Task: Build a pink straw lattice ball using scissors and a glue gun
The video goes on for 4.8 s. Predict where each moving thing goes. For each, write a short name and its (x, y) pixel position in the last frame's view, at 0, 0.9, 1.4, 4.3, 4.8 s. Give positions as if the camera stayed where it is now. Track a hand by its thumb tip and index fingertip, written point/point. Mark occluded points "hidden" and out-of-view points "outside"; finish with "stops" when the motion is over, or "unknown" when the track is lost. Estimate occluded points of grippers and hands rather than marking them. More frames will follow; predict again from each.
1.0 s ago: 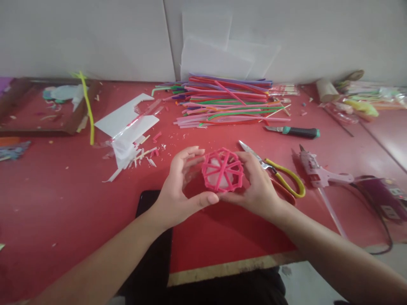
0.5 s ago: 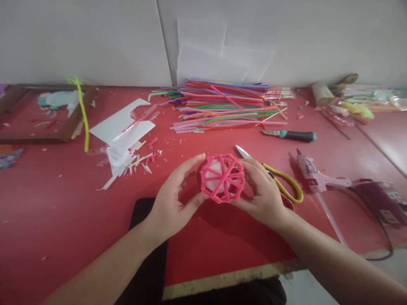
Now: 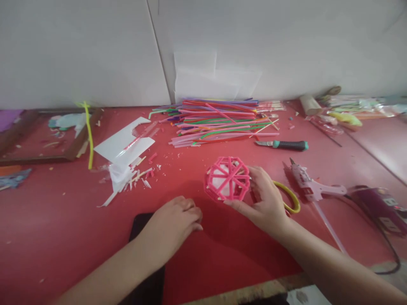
pink straw lattice frame: (227, 180) (219, 183) (210, 188) (193, 175) (194, 175)
shorter pink straw: (220, 112) (220, 112) (220, 112) hidden (230, 100)
left hand: (199, 222)/(197, 226) (215, 228)/(199, 164) (210, 210)/(196, 167) (197, 187)/(173, 158) (192, 195)/(182, 192)
right hand: (226, 197)/(236, 171) (218, 203)/(227, 173) (222, 205)/(220, 180) unknown

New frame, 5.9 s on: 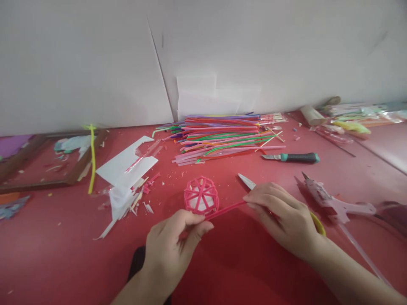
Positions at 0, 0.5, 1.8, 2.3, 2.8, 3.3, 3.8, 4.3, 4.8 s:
pink straw lattice frame: (202, 197) (202, 197) (221, 219) (219, 220) (218, 224) (218, 230) (226, 243) (228, 251) (230, 259)
shorter pink straw: (229, 208) (249, 219) (241, 235) (240, 237) (240, 247) (246, 251) (254, 262) (257, 273) (260, 283)
left hand: (206, 223)/(202, 224) (224, 233)/(209, 238) (231, 244)/(210, 194) (227, 246)/(208, 193) (228, 262)/(212, 200) (227, 268)/(212, 202) (231, 290)/(221, 209) outside/(224, 214) outside/(230, 219)
right hand: (256, 205)/(243, 205) (250, 221)/(248, 217) (250, 236)/(242, 242) (251, 237)/(241, 243) (253, 243)/(242, 252) (257, 243)/(256, 226) (262, 232)/(259, 225) (261, 243)/(258, 229) (263, 241)/(253, 227)

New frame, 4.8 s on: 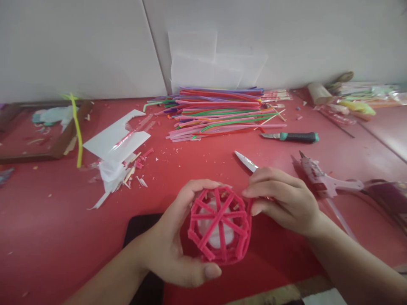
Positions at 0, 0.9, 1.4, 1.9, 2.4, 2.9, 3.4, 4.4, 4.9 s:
pink straw lattice frame: (219, 225) (217, 222) (206, 200) (208, 191) (213, 197) (212, 198) (214, 200) (213, 200) (213, 204)
shorter pink straw: (246, 244) (245, 249) (235, 218) (233, 211) (231, 214) (230, 217) (233, 221) (233, 223) (236, 230)
left hand: (225, 281)/(221, 188) (220, 285)/(218, 185) (216, 236)/(203, 172) (219, 219)/(202, 169) (222, 227)/(208, 173) (220, 228)/(210, 176) (221, 245)/(210, 175) (218, 237)/(210, 175) (220, 245)/(212, 176)
right hand: (253, 209)/(244, 198) (262, 215)/(257, 204) (248, 196)/(238, 199) (248, 202)/(234, 211) (245, 205)/(233, 215) (244, 211)/(233, 221) (251, 214)/(236, 225) (249, 216)/(236, 225) (257, 212)/(251, 217)

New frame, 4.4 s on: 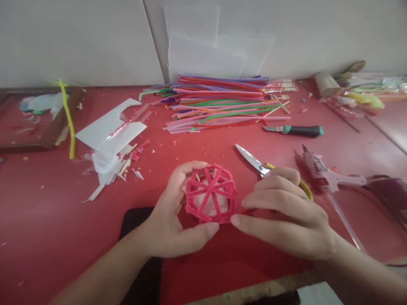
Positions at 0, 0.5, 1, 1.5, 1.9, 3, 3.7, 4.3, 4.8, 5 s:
pink straw lattice frame: (211, 195) (210, 198) (217, 211) (219, 206) (215, 199) (211, 194) (206, 189) (193, 184) (195, 189) (201, 194)
shorter pink straw: (231, 219) (234, 226) (240, 236) (240, 226) (240, 153) hidden hidden hidden hidden hidden
long pink straw: hidden hidden hidden hidden hidden hidden (218, 13) (248, 164) (237, 191) (228, 201)
left hand: (215, 232)/(207, 168) (216, 240)/(210, 169) (219, 258)/(217, 178) (224, 263)/(213, 174) (224, 226)/(211, 174) (221, 230)/(204, 168) (214, 207)/(196, 164) (200, 187)/(185, 157) (206, 191)/(192, 160) (216, 206)/(202, 172)
right hand: (248, 211)/(235, 221) (257, 207)/(250, 213) (253, 208)/(249, 203) (256, 199)/(255, 198) (254, 155)/(251, 155) (200, 101)/(200, 91) (227, 29)/(214, 21) (261, 173)/(251, 178) (240, 189)/(235, 193) (235, 205)/(220, 203)

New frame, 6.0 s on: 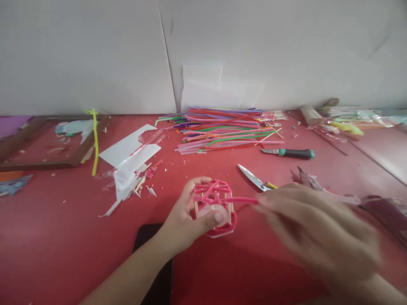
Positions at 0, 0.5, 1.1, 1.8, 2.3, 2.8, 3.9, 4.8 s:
pink straw lattice frame: (214, 207) (215, 209) (217, 209) (215, 205) (219, 211) (224, 226) (232, 246) (230, 237)
long pink straw: (254, 201) (238, 209) (240, 210) (243, 213) (250, 224) (255, 228) (261, 240) (258, 221)
left hand: (224, 212)/(211, 183) (225, 215)/(213, 181) (221, 212)/(214, 180) (221, 217)/(209, 178) (233, 255)/(220, 185) (233, 276)/(221, 191) outside/(235, 206) (240, 303)/(233, 200)
right hand: (253, 211)/(246, 208) (243, 209)/(236, 214) (245, 211)/(236, 217) (245, 213)/(241, 212) (251, 225)/(249, 220) (256, 222)/(256, 218) (257, 235)/(259, 225) (258, 210)/(253, 210)

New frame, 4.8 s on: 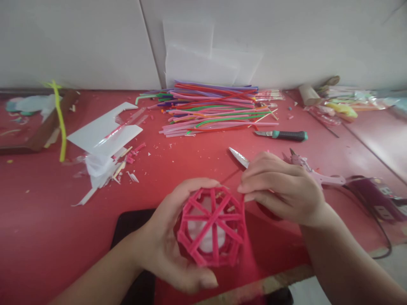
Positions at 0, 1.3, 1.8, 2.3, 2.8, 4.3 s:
pink straw lattice frame: (212, 226) (181, 180) (184, 186) (190, 183) (188, 178) (191, 179)
long pink straw: (243, 208) (231, 165) (232, 163) (227, 158) stops
pink hot glue gun: (308, 170) (302, 173) (353, 131) (271, 205) (265, 201) (266, 199)
left hand: (219, 291)/(216, 186) (178, 169)/(189, 157) (180, 180)/(190, 165) (204, 194)/(185, 161) (200, 181)/(178, 159) (201, 187)/(180, 159)
right hand: (245, 195)/(239, 195) (318, 180)/(307, 170) (318, 140)/(322, 141) (255, 205)/(242, 190) (252, 200)/(243, 196) (256, 203)/(247, 200)

